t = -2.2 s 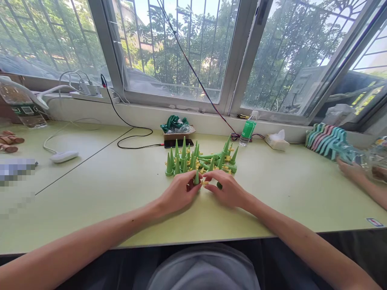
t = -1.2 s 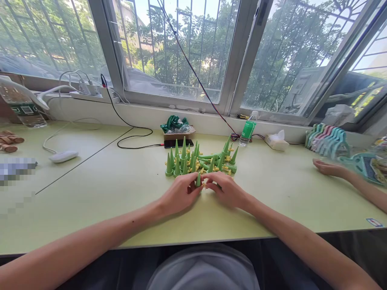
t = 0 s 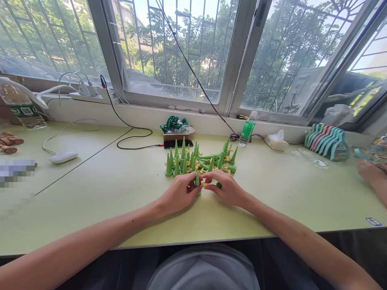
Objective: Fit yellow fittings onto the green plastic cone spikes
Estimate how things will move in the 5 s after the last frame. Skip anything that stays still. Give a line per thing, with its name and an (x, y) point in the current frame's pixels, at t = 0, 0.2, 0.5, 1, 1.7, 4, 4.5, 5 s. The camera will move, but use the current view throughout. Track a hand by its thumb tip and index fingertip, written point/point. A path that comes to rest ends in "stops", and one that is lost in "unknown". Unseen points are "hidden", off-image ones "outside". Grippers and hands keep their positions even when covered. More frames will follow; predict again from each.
green plastic cone spike: (197, 180) (198, 180) (197, 179) (198, 181) (199, 178) (202, 167) stops
left hand: (202, 186)/(201, 186) (202, 187)/(201, 188) (202, 185)/(201, 187) (202, 187)/(201, 189) (200, 184)/(201, 182) (233, 247)/(254, 232) (209, 194)/(212, 199) (207, 190)/(210, 192)
right hand: (205, 185)/(201, 181) (206, 184)/(200, 181) (205, 187)/(200, 181) (207, 186)/(201, 183) (208, 181)/(205, 183) (217, 169)/(223, 179) (222, 167)/(226, 175) (216, 174)/(222, 182)

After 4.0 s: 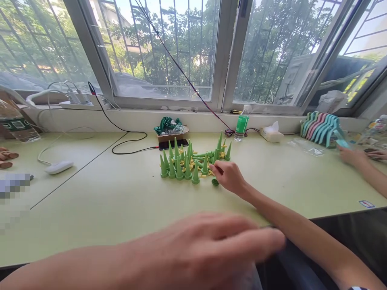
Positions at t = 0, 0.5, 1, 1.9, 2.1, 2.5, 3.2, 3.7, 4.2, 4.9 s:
green plastic cone spike: (215, 181) (215, 181) (215, 181) (212, 185) (212, 186) (207, 185) (206, 178) (204, 179) (202, 182) (202, 183)
left hand: (224, 240)/(244, 225) (205, 191)/(209, 196) (203, 188)/(207, 189) (206, 173)/(206, 187) (204, 170)/(202, 187) (202, 170)/(197, 184) (212, 182)/(204, 182) (207, 190)/(199, 190) (208, 189)/(197, 189) (206, 179)/(195, 189)
right hand: (211, 166)/(218, 176) (217, 164)/(222, 171) (212, 171)/(218, 178) (208, 176)/(212, 182) (207, 177)/(210, 183) (206, 179)/(206, 180) (207, 177)/(210, 173) (209, 172)/(209, 174) (213, 173)/(210, 172) (214, 179)/(212, 180)

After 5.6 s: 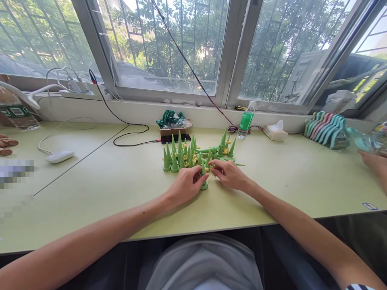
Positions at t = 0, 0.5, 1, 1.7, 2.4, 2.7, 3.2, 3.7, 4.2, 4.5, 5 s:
green plastic cone spike: (204, 177) (203, 176) (201, 170) (200, 169) (200, 169) (200, 170) (201, 170) (201, 170) (202, 172) (205, 175) (200, 173)
left hand: (208, 175)/(198, 182) (207, 176)/(198, 183) (206, 170)/(200, 176) (205, 166)/(199, 174) (205, 167)/(199, 175) (205, 170)/(201, 176) (205, 173)/(196, 182) (205, 171)/(199, 179) (206, 174)/(198, 182) (208, 179)/(199, 186) (205, 169)/(200, 177)
right hand: (212, 169)/(208, 168) (213, 169)/(212, 170) (210, 169)/(211, 170) (211, 169)/(211, 170) (210, 169)/(210, 173) (210, 171)/(210, 176) (209, 170)/(213, 178) (210, 166)/(214, 177) (209, 168)/(216, 179) (209, 169)/(220, 182) (209, 171)/(210, 175)

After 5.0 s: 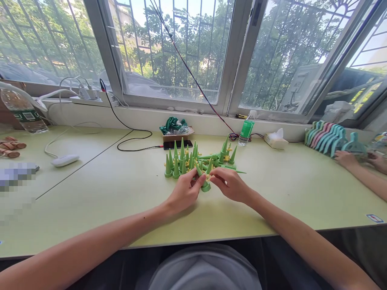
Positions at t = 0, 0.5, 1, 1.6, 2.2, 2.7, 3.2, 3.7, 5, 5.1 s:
left hand: (207, 175)/(202, 184) (207, 178)/(197, 186) (206, 177)/(199, 186) (208, 174)/(200, 183) (209, 187)/(203, 193) (210, 176)/(204, 183) (210, 178)/(199, 185) (207, 181)/(199, 188) (212, 181)/(200, 188) (212, 184)/(202, 190)
right hand: (211, 178)/(212, 182) (211, 182)/(217, 190) (209, 177)/(216, 190) (209, 182)/(211, 182) (211, 176)/(222, 186) (212, 177)/(210, 176) (211, 180)/(212, 185) (211, 178)/(218, 190) (212, 177)/(223, 190) (212, 176)/(224, 190)

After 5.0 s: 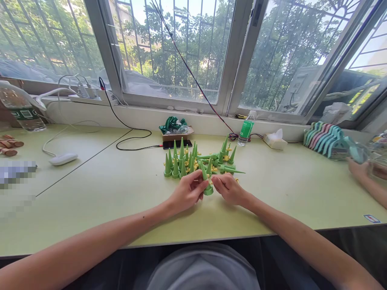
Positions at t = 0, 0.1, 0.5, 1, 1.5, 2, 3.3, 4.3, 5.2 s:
green plastic cone spike: (206, 180) (207, 181) (214, 189) (206, 181) (207, 181) (208, 180) (209, 182) (206, 183) (204, 182)
left hand: (211, 181)/(200, 188) (211, 184)/(201, 190) (211, 193)/(214, 196) (212, 178)/(200, 185) (211, 182)/(200, 190) (207, 184)/(202, 190) (208, 186)/(203, 193) (209, 182)/(197, 188) (207, 176)/(203, 185)

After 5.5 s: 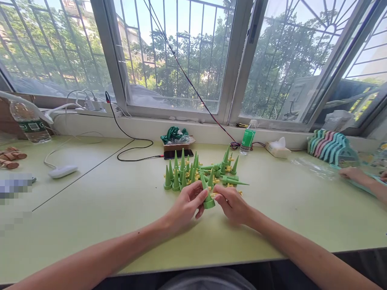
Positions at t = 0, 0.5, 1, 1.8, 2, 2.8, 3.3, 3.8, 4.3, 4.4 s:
left hand: (211, 190)/(199, 199) (212, 198)/(203, 207) (212, 189)/(205, 199) (212, 191)/(203, 200) (213, 192)/(200, 201) (214, 190)/(204, 198) (214, 191)/(203, 200) (216, 197)/(204, 204) (214, 195)/(210, 201) (214, 195)/(211, 200)
right hand: (214, 195)/(222, 203) (212, 188)/(224, 203) (215, 189)/(217, 196) (216, 192)/(223, 203) (214, 191)/(220, 206) (215, 190)/(223, 202) (216, 197)/(225, 205) stops

